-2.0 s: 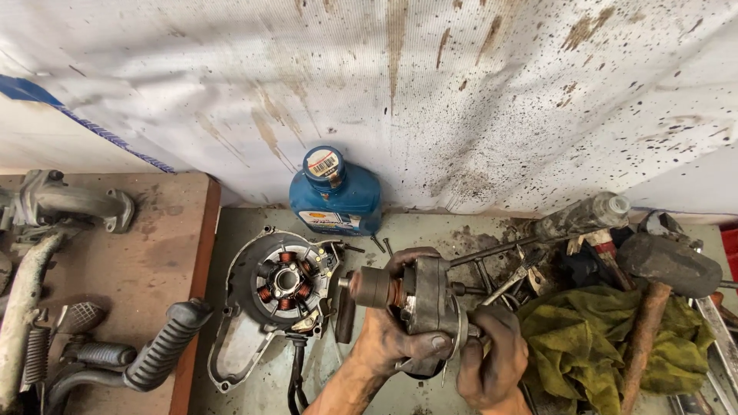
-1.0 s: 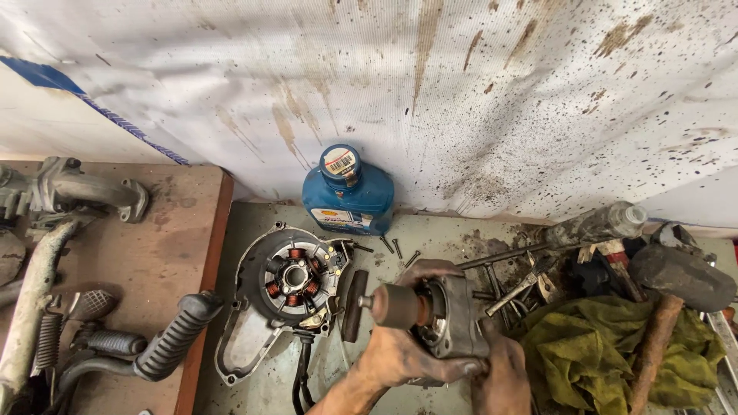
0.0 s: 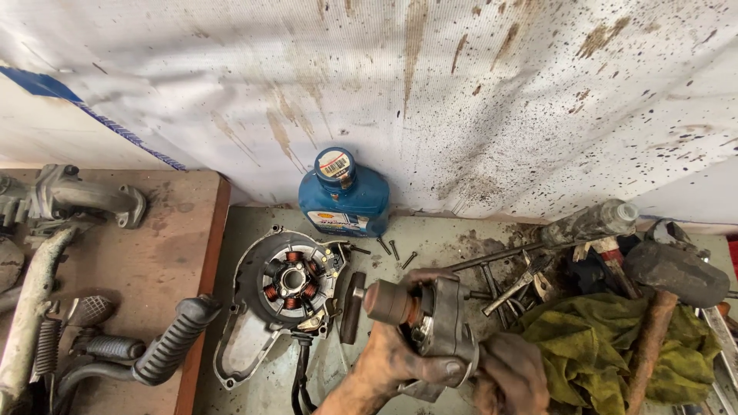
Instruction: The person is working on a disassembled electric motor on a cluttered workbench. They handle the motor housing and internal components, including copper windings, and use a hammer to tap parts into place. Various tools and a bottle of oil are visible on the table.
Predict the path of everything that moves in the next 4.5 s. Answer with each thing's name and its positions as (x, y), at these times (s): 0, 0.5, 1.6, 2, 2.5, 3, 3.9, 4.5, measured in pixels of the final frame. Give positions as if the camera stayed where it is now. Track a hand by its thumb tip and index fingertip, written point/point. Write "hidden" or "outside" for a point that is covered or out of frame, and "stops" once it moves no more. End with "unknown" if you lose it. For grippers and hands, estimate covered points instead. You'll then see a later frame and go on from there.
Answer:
starter motor housing with copper-wound armature: (429, 320) (430, 311) (448, 333) (438, 296) (416, 285) (420, 298) (414, 326) (435, 338)
left hand: (453, 362)/(444, 276) (450, 333)/(434, 267) (398, 344)/(437, 309) (432, 328)/(411, 264) (427, 321)/(397, 257) (416, 334)/(401, 264) (391, 357)/(404, 281) (413, 380)/(422, 294)
right hand: (479, 363)/(482, 350) (452, 356)/(482, 292) (462, 378)/(483, 324) (479, 329)/(497, 268) (466, 371)/(473, 330) (471, 351)/(500, 311) (489, 375)/(495, 364) (506, 369)/(526, 356)

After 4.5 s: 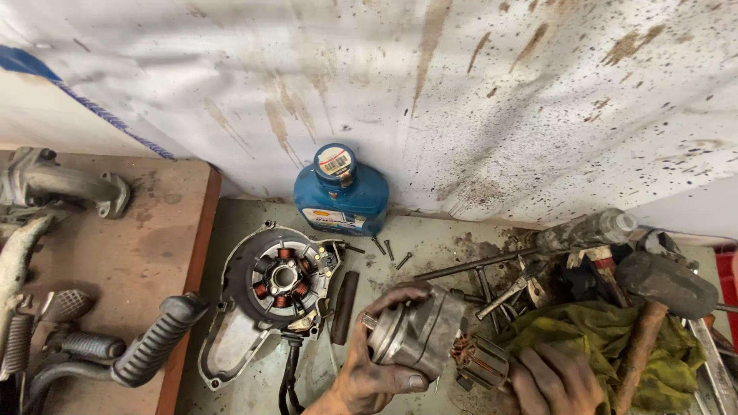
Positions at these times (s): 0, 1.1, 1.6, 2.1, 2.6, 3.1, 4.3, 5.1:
starter motor housing with copper-wound armature: (431, 339) (417, 340) (420, 332) (422, 333) (412, 326) stops
left hand: (411, 384)/(421, 295) (396, 379)/(411, 297) (398, 370)/(411, 292) (398, 366)/(413, 289) (394, 364)/(407, 286) (397, 360)/(407, 285) (398, 364)/(410, 296) (381, 365)/(404, 297)
right hand: (501, 371)/(520, 359) (484, 398)/(476, 372) (463, 396)/(472, 349) (485, 369)/(499, 323) (467, 393)/(466, 368) (464, 392)/(453, 377) (448, 337)/(453, 316) (422, 383)/(431, 349)

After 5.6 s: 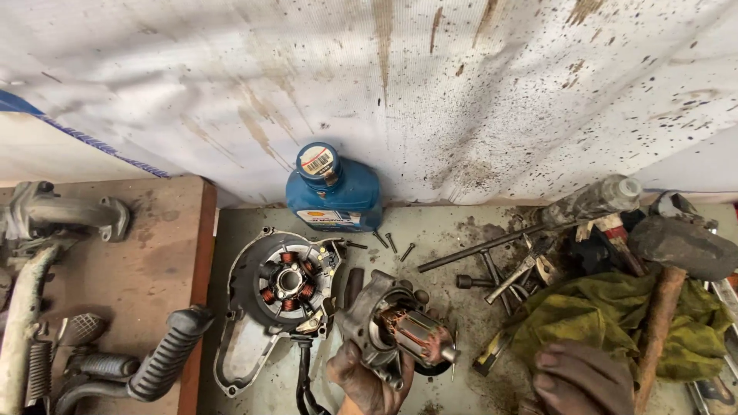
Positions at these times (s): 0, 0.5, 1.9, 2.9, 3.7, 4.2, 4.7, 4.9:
starter motor housing with copper-wound armature: (394, 325) (396, 351) (369, 318) (315, 341) (306, 324) (341, 321) (366, 341) (358, 346)
black cylindrical motor casing: (431, 362) hidden (437, 352) (428, 317) (431, 307) stops
left hand: (354, 347)/(378, 301) (372, 384)/(404, 308) (317, 326)/(374, 282) (265, 363)/(315, 302) (267, 353)/(295, 300) (289, 348)/(333, 299) (321, 382)/(351, 318) (309, 379)/(353, 315)
right hand: (534, 388)/(545, 370) (436, 386)/(430, 366) (475, 358)/(477, 340) (417, 359)/(430, 311) (393, 368)/(371, 330) (388, 361)/(378, 336) (404, 386)/(386, 365) outside

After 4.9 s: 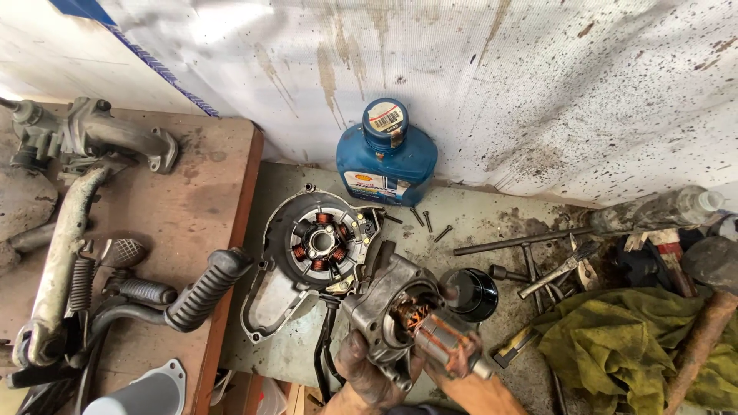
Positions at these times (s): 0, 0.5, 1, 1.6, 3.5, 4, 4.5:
starter motor housing with copper-wound armature: (404, 316) (405, 308) (428, 298) (425, 307) hidden hidden (393, 329)
left hand: (353, 338)/(399, 285) (347, 318)/(404, 276) (385, 323)/(404, 276) (380, 327)/(398, 277) unknown
right hand: outside/(419, 401) (444, 345)/(438, 322) (465, 336)/(477, 313) (482, 349)/(484, 342) (413, 369)/(399, 329) (407, 378)/(389, 342) (454, 358)/(442, 330)

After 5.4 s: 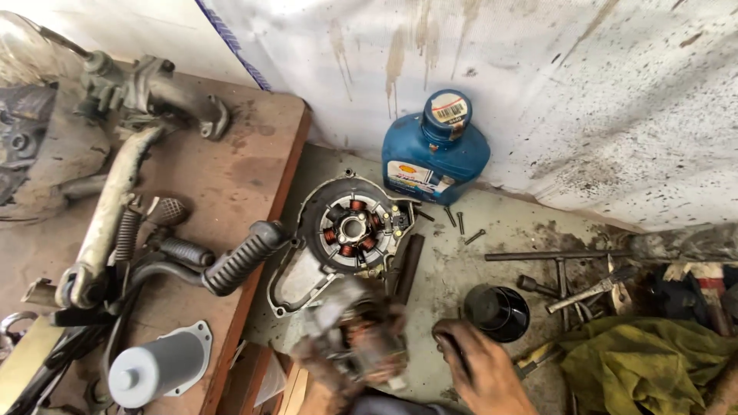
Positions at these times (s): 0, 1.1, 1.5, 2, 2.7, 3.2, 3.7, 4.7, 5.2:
starter motor housing with copper-wound armature: (360, 337) (388, 305) (368, 369) (388, 333) (387, 325) (373, 334) (382, 332) (325, 381) hidden
left hand: (326, 358)/(374, 302) (351, 333)/(371, 267) (357, 411)/(377, 347) (347, 365)/(378, 301) (341, 343)/(372, 286) outside/(359, 351) (334, 353)/(372, 287) (291, 393)/(327, 342) unknown
right hand: (444, 346)/(441, 328) (450, 350)/(417, 319) (445, 354)/(420, 317) (434, 363)/(428, 308) (449, 349)/(431, 311) (469, 346)/(456, 323) (467, 333)/(468, 315) (409, 331)/(411, 308) (490, 340)/(491, 319)

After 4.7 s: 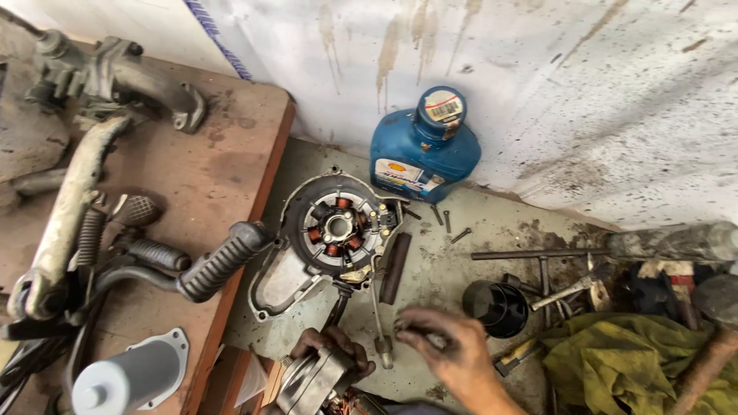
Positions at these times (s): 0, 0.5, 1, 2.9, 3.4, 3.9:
starter motor housing with copper-wound armature: (321, 387) hidden hidden hidden hidden (371, 314)
right hand: (404, 336)/(406, 312) (483, 345)/(485, 324) (522, 320)/(529, 297) (408, 267)/(401, 240) (528, 302)/(540, 277) (541, 310)/(542, 278)

